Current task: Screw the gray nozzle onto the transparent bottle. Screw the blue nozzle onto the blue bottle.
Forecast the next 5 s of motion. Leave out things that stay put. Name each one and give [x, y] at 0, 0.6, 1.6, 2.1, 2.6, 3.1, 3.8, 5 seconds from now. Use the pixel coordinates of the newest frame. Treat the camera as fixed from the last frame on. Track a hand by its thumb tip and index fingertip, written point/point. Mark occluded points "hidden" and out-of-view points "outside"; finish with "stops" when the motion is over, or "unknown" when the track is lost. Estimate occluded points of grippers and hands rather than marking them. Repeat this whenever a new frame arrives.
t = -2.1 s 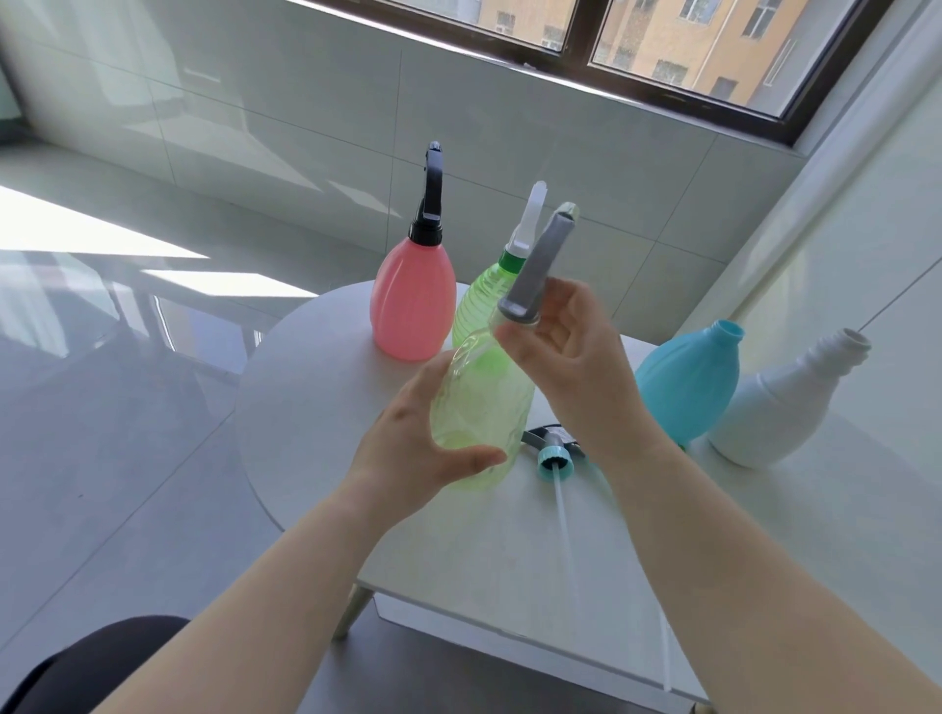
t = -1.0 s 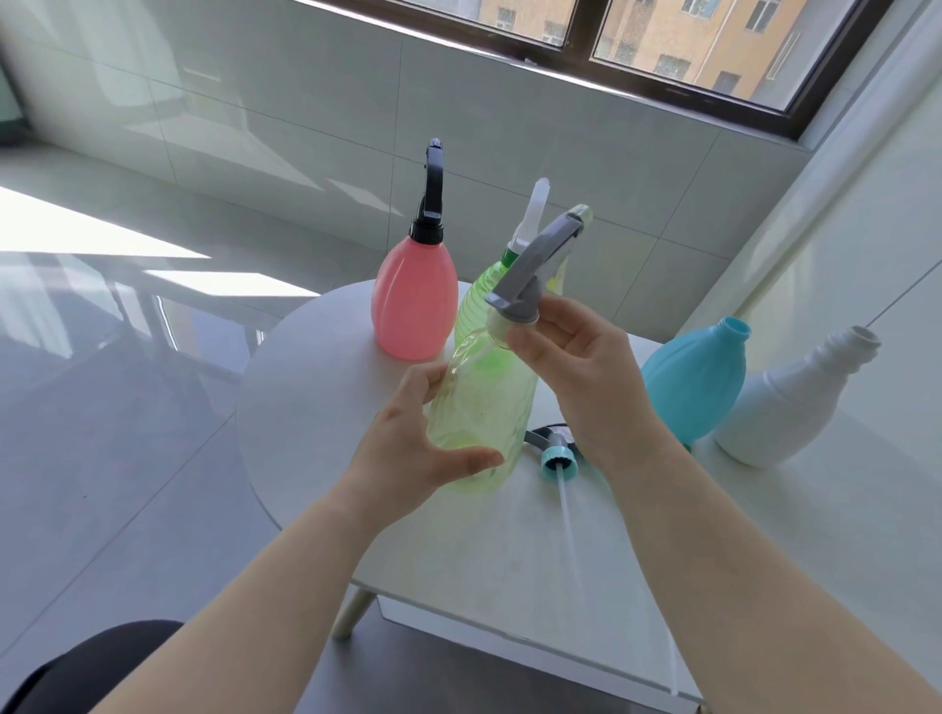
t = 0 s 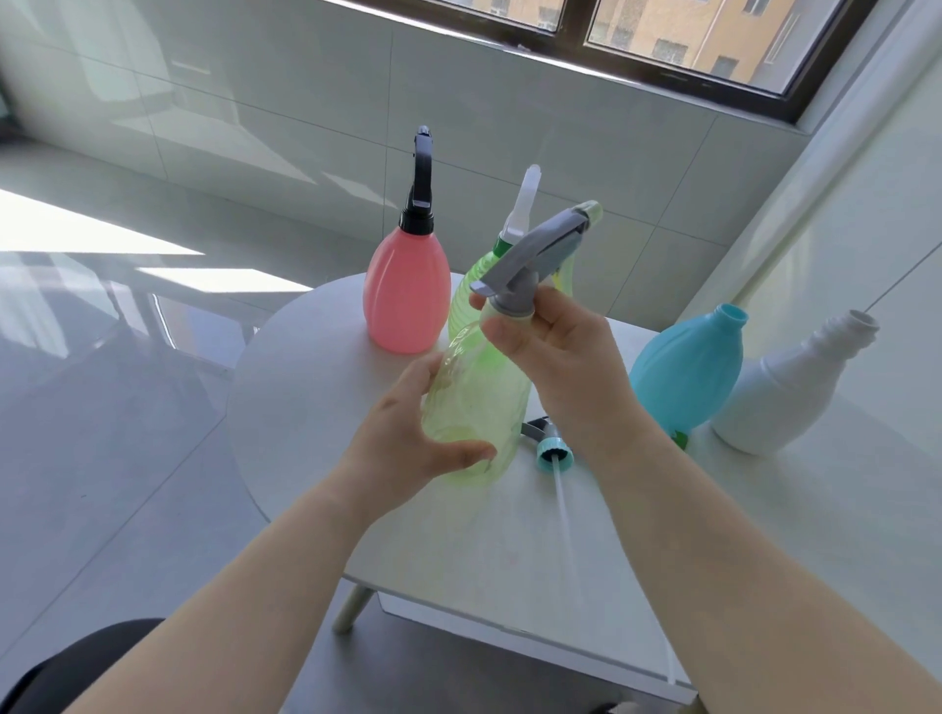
transparent yellow-green bottle: [477, 397] [503, 353] [573, 318] stops
gray spray nozzle: [536, 259] [602, 205] [628, 202] stops
blue bottle: [687, 369] [687, 369] [687, 369] [687, 369] [687, 369] [687, 369] [763, 373] [632, 433]
blue and gray spray nozzle: [549, 442] [549, 442] [549, 442] [549, 442] [547, 432] [716, 398] outside [872, 426]
left hand: [492, 450]/[459, 349] [485, 424]/[445, 328] [467, 447]/[457, 392] [466, 448]/[458, 393] [466, 451]/[458, 397] [466, 456]/[458, 411] [738, 389]/[682, 307] [568, 442]/[552, 332]
right hand: [478, 322]/[474, 308] [537, 254]/[543, 251] [590, 246]/[593, 235] [538, 398]/[557, 389] [527, 445]/[569, 419] [682, 429]/[667, 409] [895, 459]/[879, 435] [783, 428]/[789, 414]

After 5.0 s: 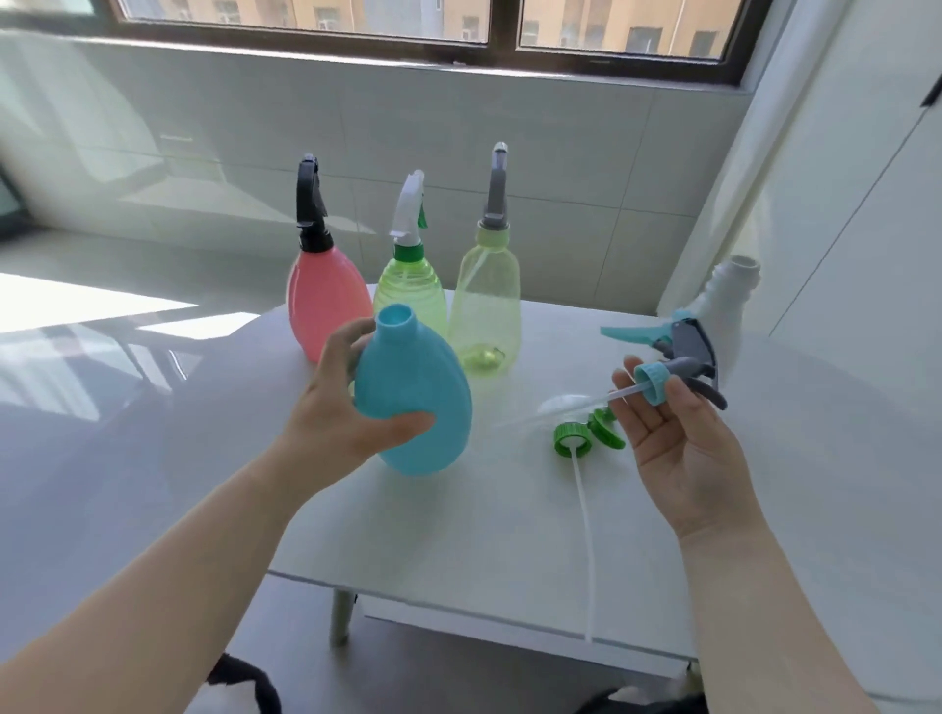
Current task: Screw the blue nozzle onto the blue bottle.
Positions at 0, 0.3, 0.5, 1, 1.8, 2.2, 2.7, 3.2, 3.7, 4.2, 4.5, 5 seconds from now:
blue bottle: [414, 393] [385, 408] [407, 407] [438, 405] [407, 405] stops
blue and gray spray nozzle: [679, 358] [637, 279] [584, 216] [548, 179] [404, 270] [418, 284] [409, 293] [411, 298] [376, 303] [379, 285] [398, 288] [399, 291]
left hand: [431, 419]/[388, 318] [402, 443]/[358, 353] [412, 471]/[351, 346] [438, 463]/[387, 353] [404, 459]/[384, 368] [412, 462]/[381, 379] [419, 464]/[375, 380] [404, 463]/[377, 373] stops
right hand: [659, 378]/[644, 362] [642, 299]/[622, 279] [596, 238]/[568, 222] [560, 215]/[542, 197] [424, 329]/[405, 295] [390, 343]/[414, 311] [381, 345]/[389, 328] [379, 359]/[389, 326] [375, 355]/[398, 325] [364, 362]/[391, 320] [381, 356]/[393, 332] [377, 347]/[378, 331]

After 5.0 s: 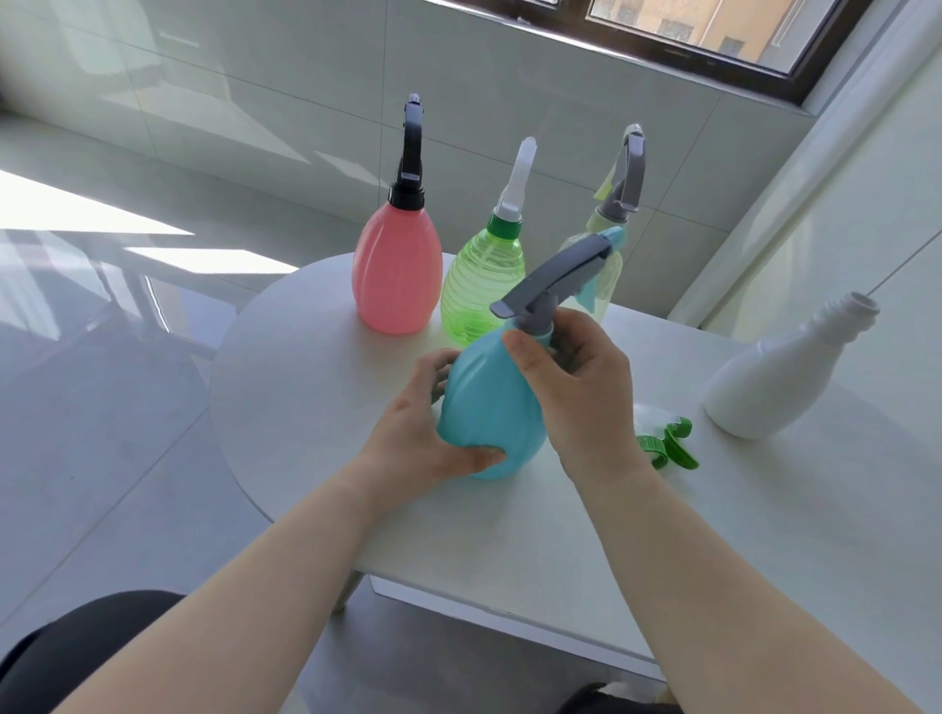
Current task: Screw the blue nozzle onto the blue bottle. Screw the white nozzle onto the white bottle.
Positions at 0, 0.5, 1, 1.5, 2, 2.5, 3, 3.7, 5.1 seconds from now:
blue bottle: [493, 402] [487, 399] [499, 407] [508, 401] [693, 323] [649, 343] [649, 335] stops
blue and gray spray nozzle: [556, 281] [558, 280] [560, 281] [570, 284] [822, 198] [724, 243] [715, 239] stops
white bottle: [779, 372] [779, 372] [779, 372] [779, 372] [779, 372] [779, 372] [779, 372] [779, 372] [824, 382]
white and green spray nozzle: [661, 437] [661, 437] [661, 437] [661, 437] [661, 437] [661, 437] [661, 437] [660, 437] outside
left hand: [500, 461]/[478, 363] [502, 451]/[474, 357] [500, 472]/[491, 368] [521, 473]/[473, 345] [508, 444]/[523, 412] [511, 445]/[520, 409] [520, 456]/[518, 416] [519, 450]/[515, 414] [826, 401]/[767, 304]
right hand: [499, 335]/[514, 320] [494, 325]/[507, 322] [509, 342]/[503, 317] [519, 343]/[525, 312] [754, 237]/[759, 213] [687, 273]/[683, 260] [711, 292]/[736, 275] [621, 441]/[663, 416] outside

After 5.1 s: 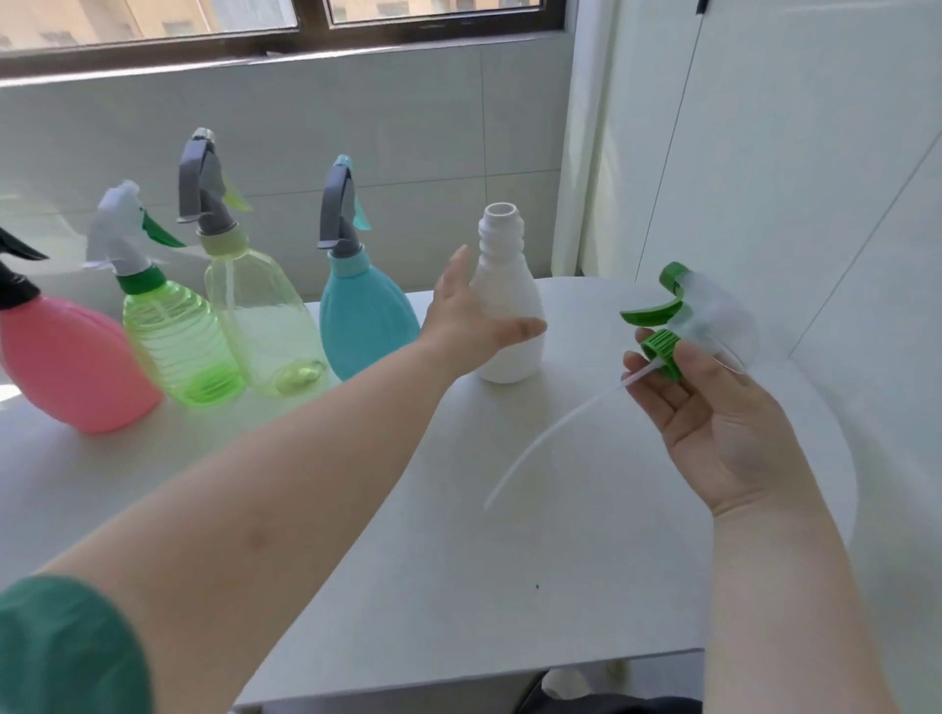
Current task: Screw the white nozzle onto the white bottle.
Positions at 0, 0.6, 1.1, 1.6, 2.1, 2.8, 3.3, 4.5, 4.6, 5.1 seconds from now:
white bottle: [505, 302] [478, 324] [207, 452] [150, 434] [126, 447] [140, 457] [178, 462] [194, 452] [199, 452] [196, 473]
white and green spray nozzle: [695, 317] [730, 290] [610, 237] [459, 172] [153, 254] [90, 284] [120, 284] [136, 280] [130, 281] [86, 302]
left hand: [539, 316]/[465, 241] [513, 354]/[471, 275] [276, 506]/[238, 389] [230, 514]/[198, 392] [217, 508]/[204, 393] [242, 503]/[201, 399] [271, 499]/[221, 406] [291, 491]/[214, 412] [299, 491]/[215, 416] [260, 534]/[252, 422]
right hand: [682, 348]/[664, 325] [711, 315]/[692, 298] [618, 254]/[591, 230] [467, 209]/[443, 195] [189, 327]/[199, 293] [129, 380]/[133, 349] [146, 377]/[137, 335] [140, 356]/[158, 312] [137, 364]/[153, 320] [125, 398]/[112, 350]

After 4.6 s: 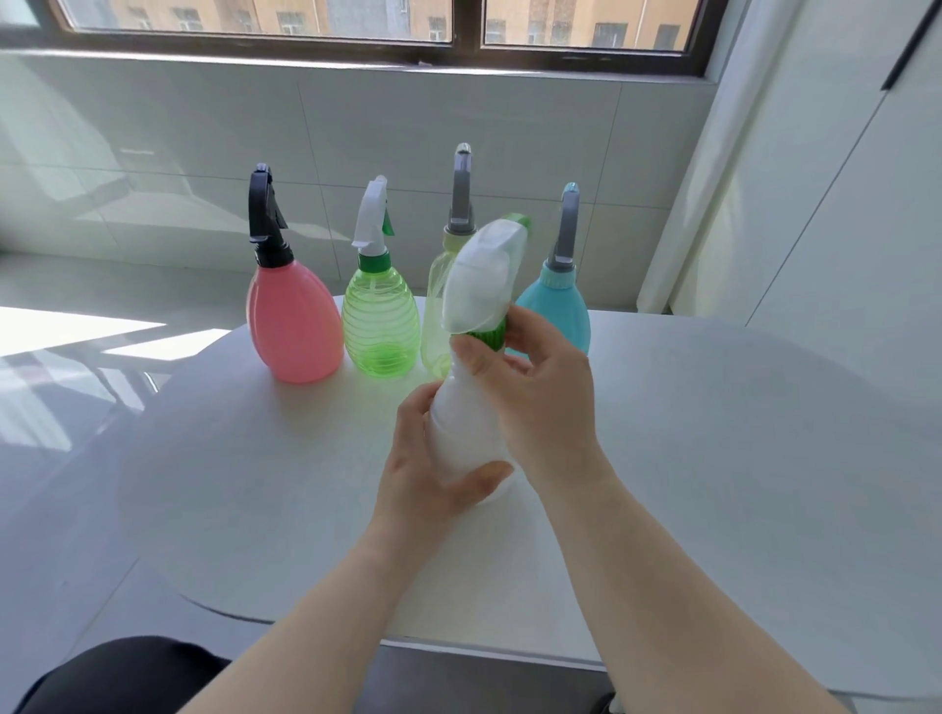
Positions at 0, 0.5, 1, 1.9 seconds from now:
white bottle: [468, 423] [484, 442] [502, 432] [661, 369]
white and green spray nozzle: [484, 277] [469, 291] [525, 286] [758, 210]
left hand: [508, 472]/[456, 393] [502, 502]/[484, 404] [525, 496]/[499, 406] [480, 471]/[459, 416]
right hand: [447, 341]/[459, 307] [450, 368]/[440, 327] [479, 350]/[483, 331] [669, 281]/[688, 252]

